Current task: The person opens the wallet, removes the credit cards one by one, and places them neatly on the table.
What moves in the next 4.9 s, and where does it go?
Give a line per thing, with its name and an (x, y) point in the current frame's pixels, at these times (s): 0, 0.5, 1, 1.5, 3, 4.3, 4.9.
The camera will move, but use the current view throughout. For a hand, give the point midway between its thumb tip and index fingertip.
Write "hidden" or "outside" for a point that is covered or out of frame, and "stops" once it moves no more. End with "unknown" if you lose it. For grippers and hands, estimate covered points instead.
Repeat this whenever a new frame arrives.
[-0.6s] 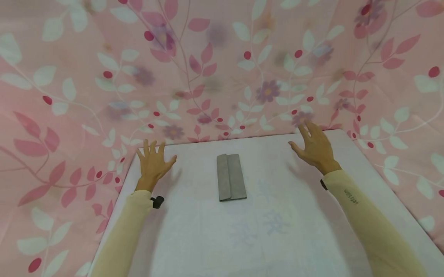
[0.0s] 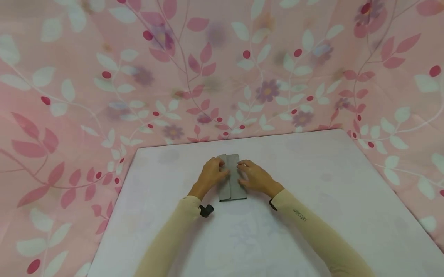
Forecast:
left hand: (224, 168) (225, 171) (222, 172) (204, 168) (207, 170) stops
right hand: (237, 173) (231, 177) (232, 178) (231, 178) (261, 167) (259, 162) (259, 163)

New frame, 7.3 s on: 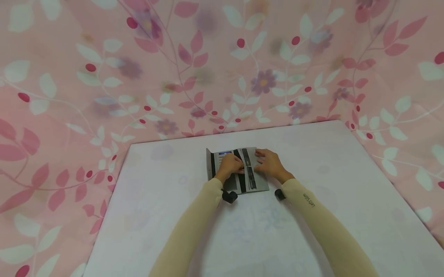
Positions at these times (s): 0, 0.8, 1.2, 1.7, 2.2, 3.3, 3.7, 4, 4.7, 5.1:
black VIP card: (241, 165) (233, 164) (225, 157) (192, 165) (185, 167) stops
left hand: (242, 166) (225, 163) (216, 155) (183, 162) (177, 166) (208, 150) (237, 153) stops

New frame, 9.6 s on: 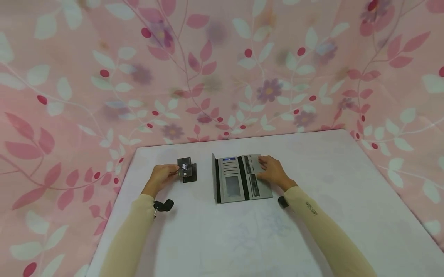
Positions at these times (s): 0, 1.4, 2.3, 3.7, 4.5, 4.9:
left hand: (176, 167) (172, 175) (227, 152) (244, 160) (239, 162) (236, 160)

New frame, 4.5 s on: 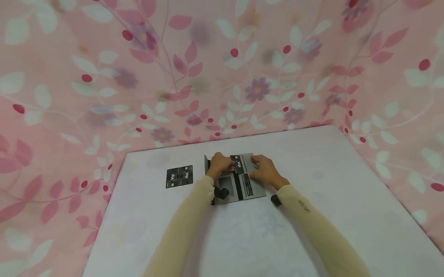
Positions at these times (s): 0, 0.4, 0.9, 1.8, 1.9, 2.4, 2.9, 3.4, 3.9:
black VIP card: (237, 165) (233, 163) (214, 157) (162, 177) (159, 180) stops
left hand: (231, 162) (227, 161) (207, 154) (152, 174) (149, 177) (149, 180) (153, 179) (154, 179) (196, 153)

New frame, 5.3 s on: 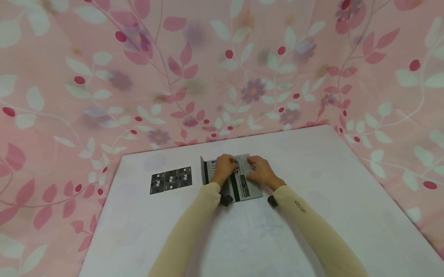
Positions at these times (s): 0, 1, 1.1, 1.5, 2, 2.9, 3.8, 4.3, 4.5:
left hand: (236, 164) (230, 159) (229, 158) (233, 164) (234, 163) (236, 164) (232, 163) (231, 161) (228, 163)

